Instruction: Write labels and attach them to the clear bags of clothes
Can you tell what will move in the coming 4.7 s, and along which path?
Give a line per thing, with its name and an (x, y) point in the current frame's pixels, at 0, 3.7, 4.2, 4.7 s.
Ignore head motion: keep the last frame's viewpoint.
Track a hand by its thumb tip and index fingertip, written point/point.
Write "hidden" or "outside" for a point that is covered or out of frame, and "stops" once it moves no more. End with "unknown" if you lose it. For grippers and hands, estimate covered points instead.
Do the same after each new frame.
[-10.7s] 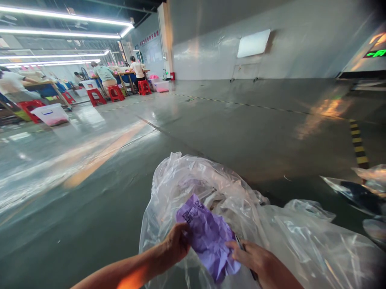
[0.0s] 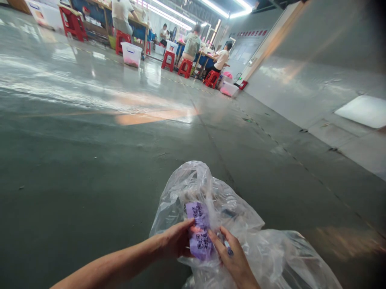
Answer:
purple paper label: (198, 230) outside stops

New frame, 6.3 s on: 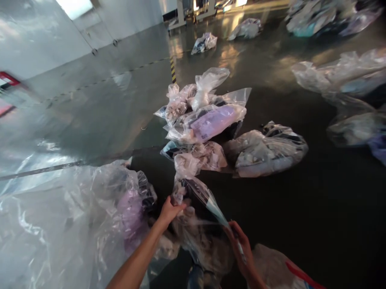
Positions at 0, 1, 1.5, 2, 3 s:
clear bag of clothes with pale blue label: (204, 229) (184, 219) (173, 228) (180, 225) (202, 231)
marker pen: (239, 245) (214, 250) (200, 253) (202, 239) (228, 236)
left hand: (187, 204)/(177, 196) (179, 208)/(177, 201) (165, 206)/(171, 204) unknown
right hand: (225, 227)/(226, 232) (170, 251)/(169, 231) (187, 234)/(188, 227) (186, 228)/(190, 215) (206, 217)/(206, 217)

